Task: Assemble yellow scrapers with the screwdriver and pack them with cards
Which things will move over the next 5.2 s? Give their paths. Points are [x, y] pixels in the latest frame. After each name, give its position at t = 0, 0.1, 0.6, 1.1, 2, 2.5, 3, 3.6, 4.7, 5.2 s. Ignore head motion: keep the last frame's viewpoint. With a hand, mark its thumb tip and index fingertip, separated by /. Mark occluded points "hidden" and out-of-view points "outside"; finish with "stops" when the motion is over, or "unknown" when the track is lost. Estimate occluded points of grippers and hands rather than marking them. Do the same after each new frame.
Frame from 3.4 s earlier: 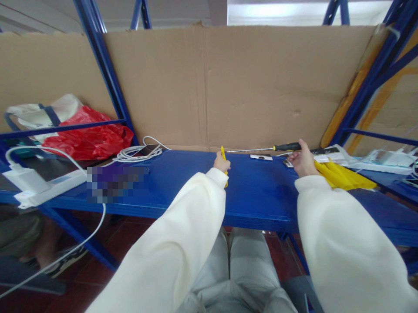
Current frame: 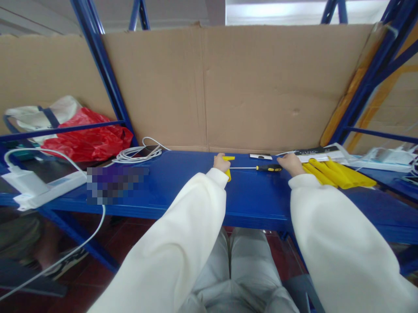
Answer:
yellow scraper: [228, 168] [228, 168] [229, 168] [230, 169] [226, 165] [222, 162] [217, 158] [215, 156] [228, 156] [242, 167]
black and white packaging card: [261, 156] [261, 156] [259, 156] [258, 156] [255, 145] [245, 145] [240, 151] [235, 155] [235, 154] [235, 151]
left hand: [230, 163]/[224, 152] [229, 165]/[225, 153] [229, 166]/[227, 155] [229, 167]/[228, 155] [229, 161]/[220, 152] [224, 155]/[223, 154] [212, 150]/[209, 147] [213, 149]/[200, 150] [224, 147]/[212, 146] [228, 137]/[234, 144]
right hand: [278, 159]/[278, 163] [276, 157]/[276, 160] [261, 158]/[266, 156] [263, 159]/[265, 157] [257, 146]/[263, 139] [252, 149]/[254, 149] [245, 148]/[251, 151] [241, 152]/[247, 154] stops

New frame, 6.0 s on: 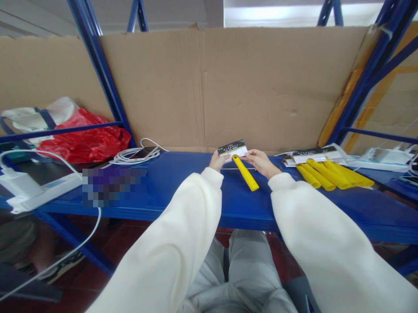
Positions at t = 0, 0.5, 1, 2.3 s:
yellow scraper: [242, 169] [246, 169] [242, 168] [319, 159]
black and white packaging card: [233, 150] [233, 154] [227, 156] [303, 143]
left hand: [232, 155]/[226, 149] [231, 155]/[228, 153] [223, 156]/[223, 152] [224, 159]/[222, 154]
right hand: [239, 153]/[246, 153] [240, 151]/[250, 152] [235, 160]/[241, 156] [304, 155]/[300, 150]

